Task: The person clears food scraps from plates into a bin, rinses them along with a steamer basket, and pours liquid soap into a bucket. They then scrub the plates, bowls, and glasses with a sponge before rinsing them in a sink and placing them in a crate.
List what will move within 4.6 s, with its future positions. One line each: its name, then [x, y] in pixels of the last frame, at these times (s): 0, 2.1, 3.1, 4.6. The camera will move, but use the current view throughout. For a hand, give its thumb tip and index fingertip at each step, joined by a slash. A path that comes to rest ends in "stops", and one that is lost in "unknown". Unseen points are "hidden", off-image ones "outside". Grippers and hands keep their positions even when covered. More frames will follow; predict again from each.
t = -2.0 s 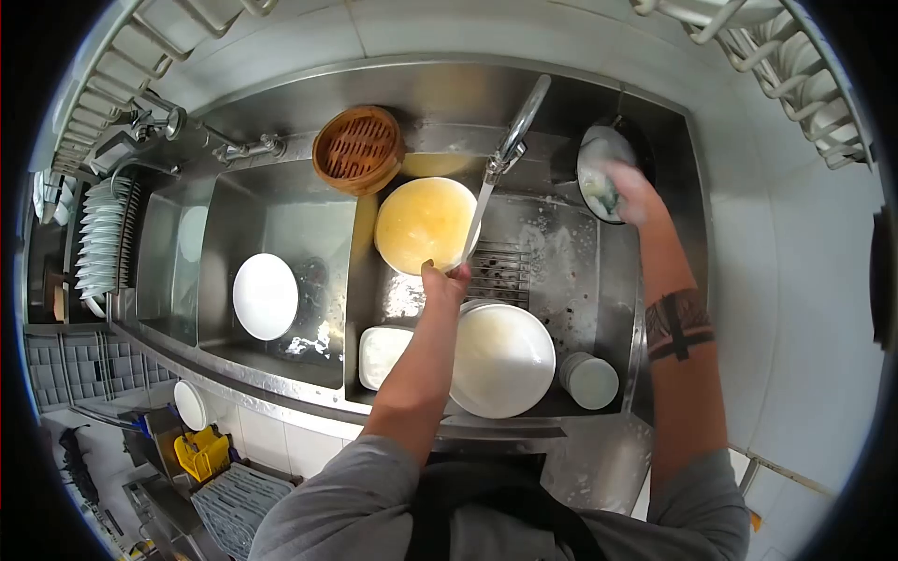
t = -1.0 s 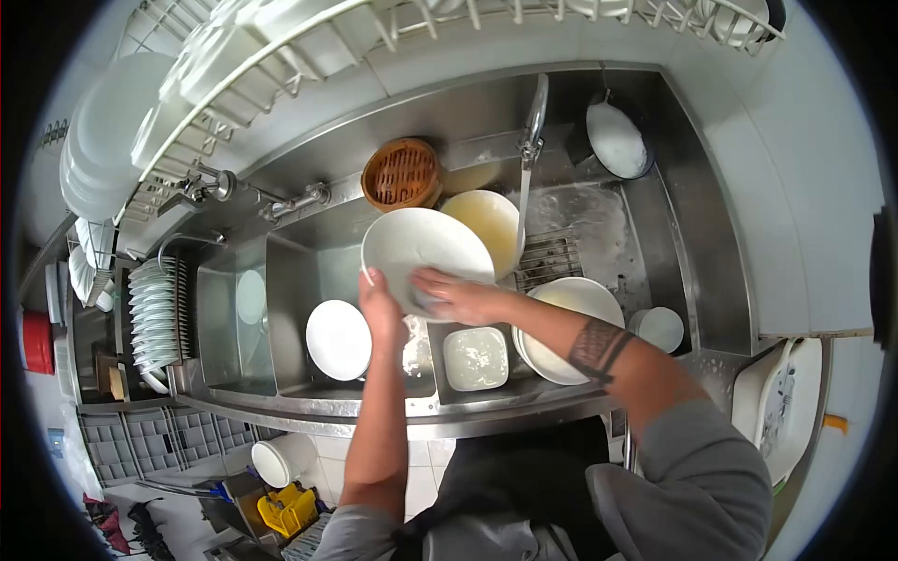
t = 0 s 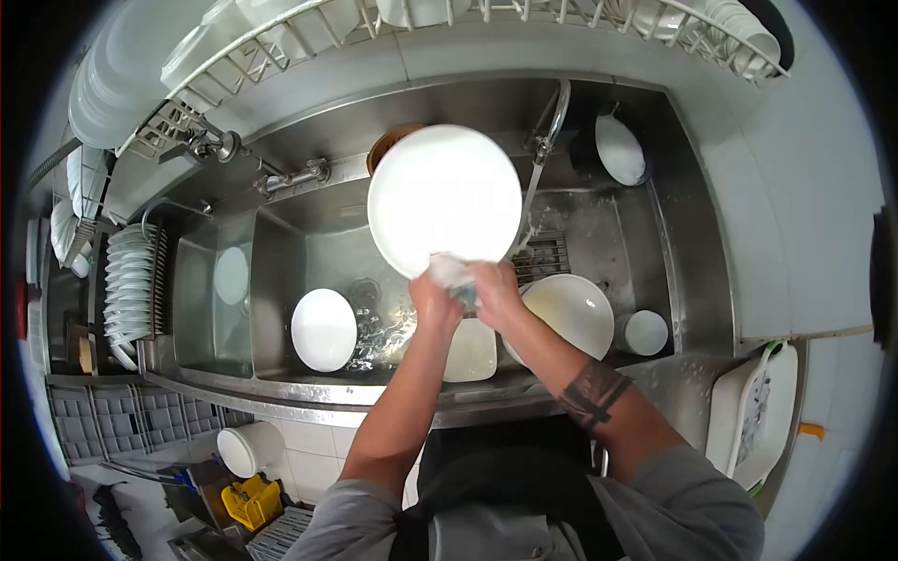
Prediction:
blue-green sponge: [457, 282] hidden hidden [408, 283]
shallow white bowl: [445, 201] [313, 326] stops
shallow white bowl: [478, 221] [478, 221] [471, 230] [421, 248]
left hand: [420, 248]/[419, 241] [421, 255]/[430, 251] [471, 253]/[470, 252] [369, 247]/[379, 243]
right hand: [472, 256]/[477, 243] [367, 354]/[372, 338] [615, 164]/[607, 148] [415, 289]/[403, 255]

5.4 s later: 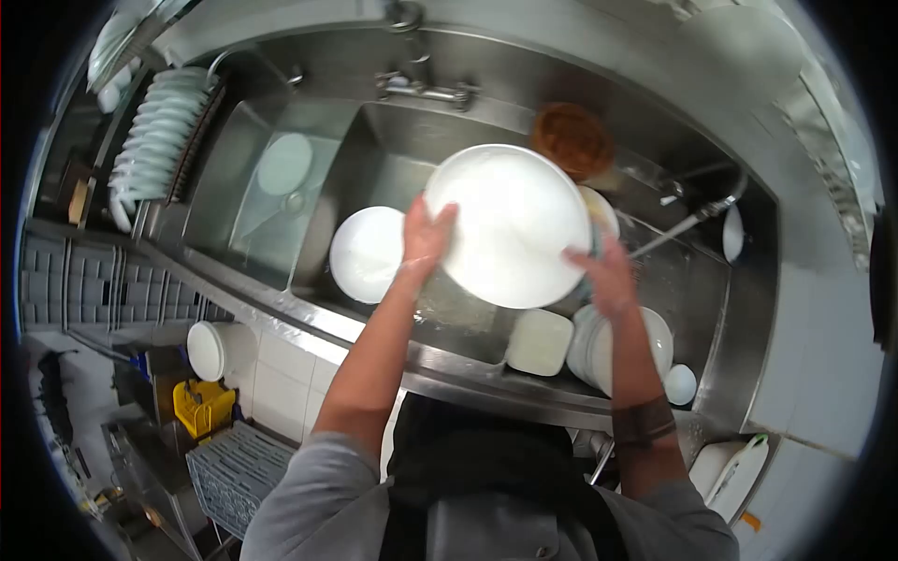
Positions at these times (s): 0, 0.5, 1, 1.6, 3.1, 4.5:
blue-green sponge: [592, 266] [452, 239] [595, 266] [738, 302] [610, 261] hidden
shallow white bowl: [508, 224] [397, 247] [392, 264] stops
shallow white bowl: [600, 217] [600, 217] [600, 217] [583, 230] [615, 285] [562, 235]
left hand: [453, 202]/[445, 192] [362, 241]/[349, 244] [438, 228]/[442, 218] [576, 255]/[575, 248] [582, 250]/[583, 249] [529, 238]/[513, 226]
right hand: [570, 247]/[573, 215] [424, 241]/[433, 229] [419, 259]/[435, 246] [726, 301]/[734, 286] [605, 264]/[618, 231] [580, 248]/[553, 238]

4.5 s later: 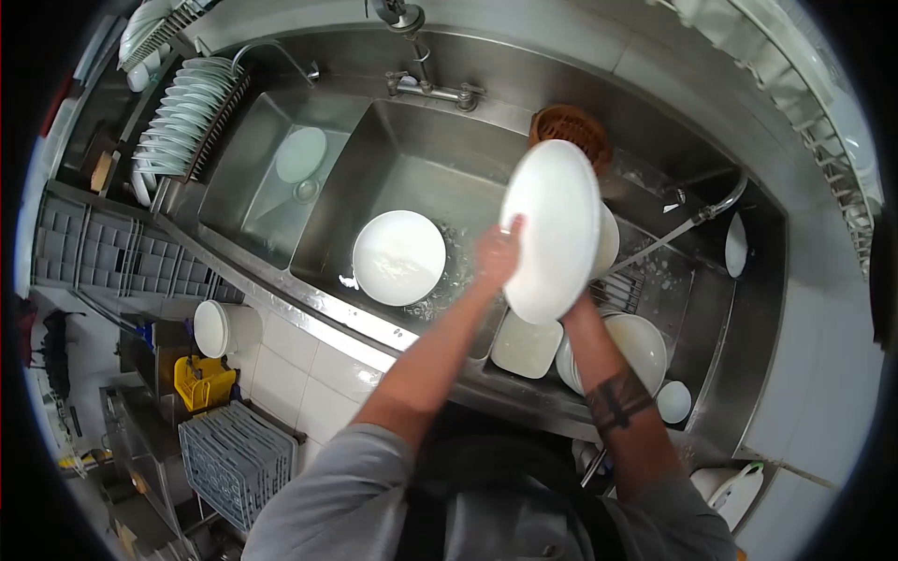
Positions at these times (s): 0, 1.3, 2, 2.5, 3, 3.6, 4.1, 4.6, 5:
blue-green sponge: hidden [695, 283] [742, 242] [581, 290] [635, 280] [661, 329] [658, 330] [749, 254] hidden
shallow white bowl: [550, 231] [383, 241] stops
shallow white bowl: [606, 238] [580, 229] [585, 225] [604, 260] [600, 268] [612, 267] [630, 272] [669, 274] [620, 234]
left hand: [520, 234]/[505, 221] [565, 261]/[564, 261] [583, 225]/[560, 214] [568, 236]/[555, 225] [558, 232]/[564, 230] [566, 239]/[559, 226] [588, 239]/[587, 233] [624, 236]/[632, 244] [598, 221]/[596, 186]
right hand: [567, 245]/[543, 234] [679, 271]/[686, 269] [741, 234]/[738, 228] [594, 294]/[584, 262] [613, 289]/[624, 270] [645, 314]/[652, 290] [684, 306]/[668, 296] [706, 274]/[724, 261] [634, 235]/[625, 232]

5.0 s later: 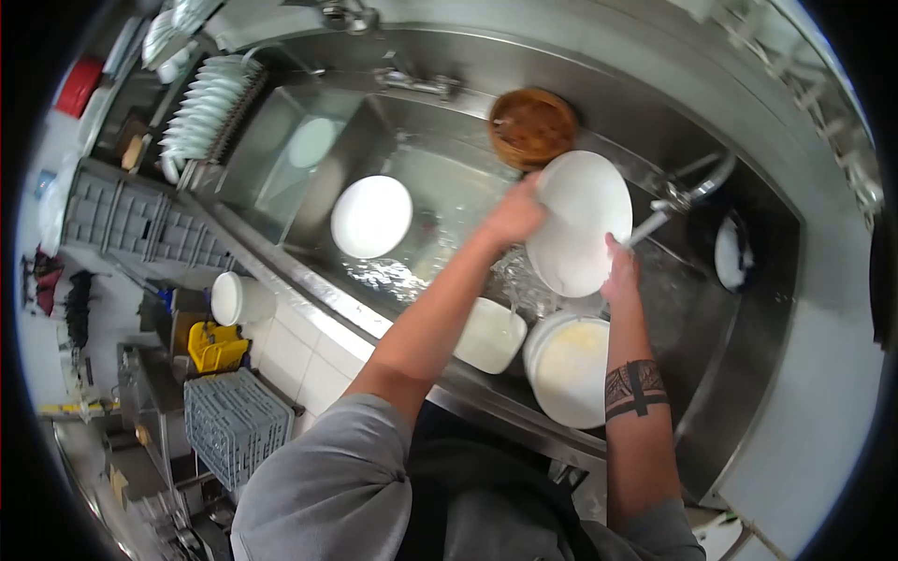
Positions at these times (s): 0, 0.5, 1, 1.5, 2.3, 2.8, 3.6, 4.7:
shallow white bowl: [578, 224] [394, 198] [360, 206] [387, 231] [381, 198] [296, 162] [304, 195] hidden
left hand: [545, 208]/[549, 170] [388, 200]/[374, 196] [359, 218]/[349, 205] [367, 243]/[369, 235] [361, 196]/[360, 177] [296, 151]/[297, 136] [305, 195]/[309, 187] [296, 95]/[300, 98]
right hand: [609, 231]/[602, 227] [438, 196]/[443, 191] [394, 203]/[406, 199] [408, 235]/[419, 230] [422, 227]/[411, 221] [369, 174]/[372, 172] [311, 200]/[316, 200] [262, 161]/[269, 156]

